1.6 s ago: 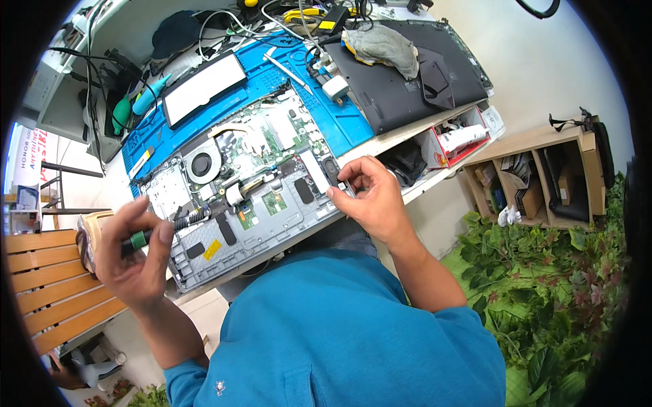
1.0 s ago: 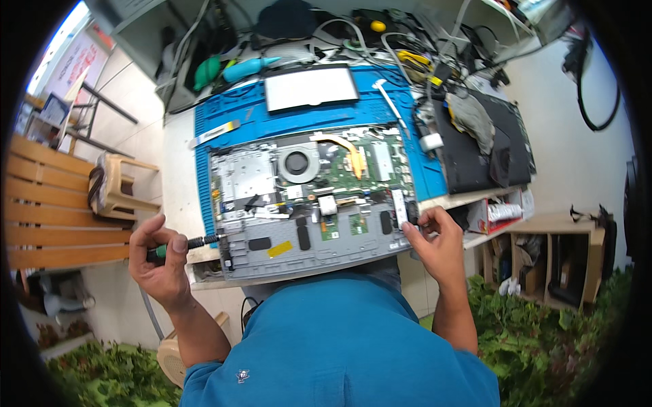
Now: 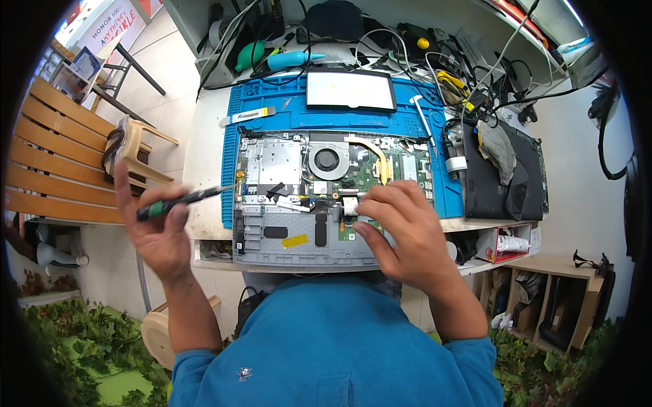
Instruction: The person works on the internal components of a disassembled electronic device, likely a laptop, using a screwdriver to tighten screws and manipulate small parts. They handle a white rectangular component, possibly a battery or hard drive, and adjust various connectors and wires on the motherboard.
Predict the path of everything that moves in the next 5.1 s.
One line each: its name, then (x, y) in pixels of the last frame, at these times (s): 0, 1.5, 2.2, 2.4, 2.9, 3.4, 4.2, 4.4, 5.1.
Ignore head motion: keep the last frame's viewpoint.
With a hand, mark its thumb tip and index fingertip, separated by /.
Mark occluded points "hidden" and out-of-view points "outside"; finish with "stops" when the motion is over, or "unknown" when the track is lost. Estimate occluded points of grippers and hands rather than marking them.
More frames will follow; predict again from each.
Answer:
green and black screwdriver: (179, 201) (302, 171) (221, 99) (215, 103) (225, 94) (223, 101) hidden hidden hidden
left hand: (187, 202)/(123, 161) (310, 184)/(316, 133) (213, 113)/(218, 93) (210, 119)/(210, 102) (228, 98)/(220, 85) (206, 109)/(202, 103) (378, 138)/(387, 124) (391, 138)/(398, 128) (389, 140)/(380, 136)
right hand: (354, 231)/(359, 214) (326, 223)/(326, 191) (460, 241)/(464, 242) (473, 251)/(476, 253) (462, 236)/(465, 239) (442, 195)/(441, 181) (424, 141)/(423, 129) (423, 136)/(423, 126) (403, 146)/(406, 146)

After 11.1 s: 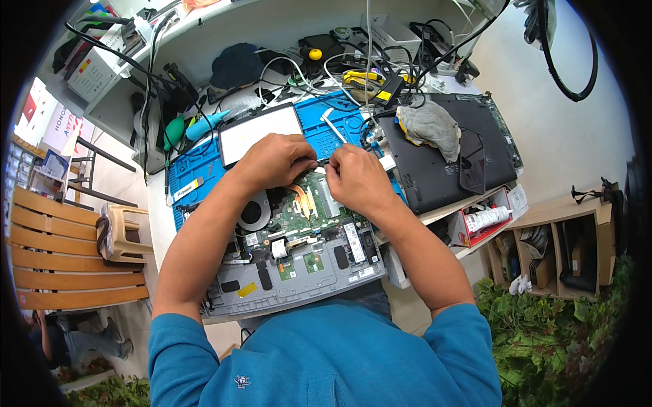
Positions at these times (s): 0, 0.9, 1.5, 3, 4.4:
left hand: (311, 166)/(311, 161) (310, 165)/(310, 158) (310, 173)/(312, 167) (312, 172)/(311, 167) (306, 181)/(310, 168)

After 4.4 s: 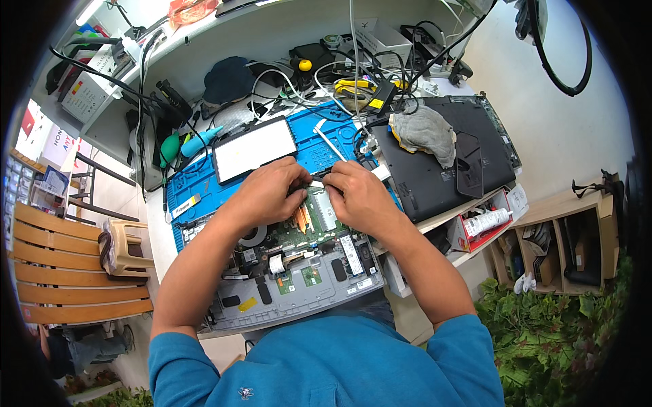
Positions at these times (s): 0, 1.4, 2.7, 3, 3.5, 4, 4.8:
black cable with white connector: (317, 182) (316, 182) (317, 183) (317, 182) (331, 174) stops
left hand: (302, 194)/(306, 181) (307, 186)/(305, 179) (306, 187)/(306, 180) (306, 186)/(306, 178) (317, 184)/(323, 175) (321, 174)/(321, 165) (317, 179)/(321, 172)
right hand: (331, 188)/(327, 183) (325, 187)/(329, 184) (327, 186)/(329, 185) (329, 184)/(329, 181) (355, 191)/(349, 174) (346, 169)/(337, 161) (336, 174)/(332, 168)

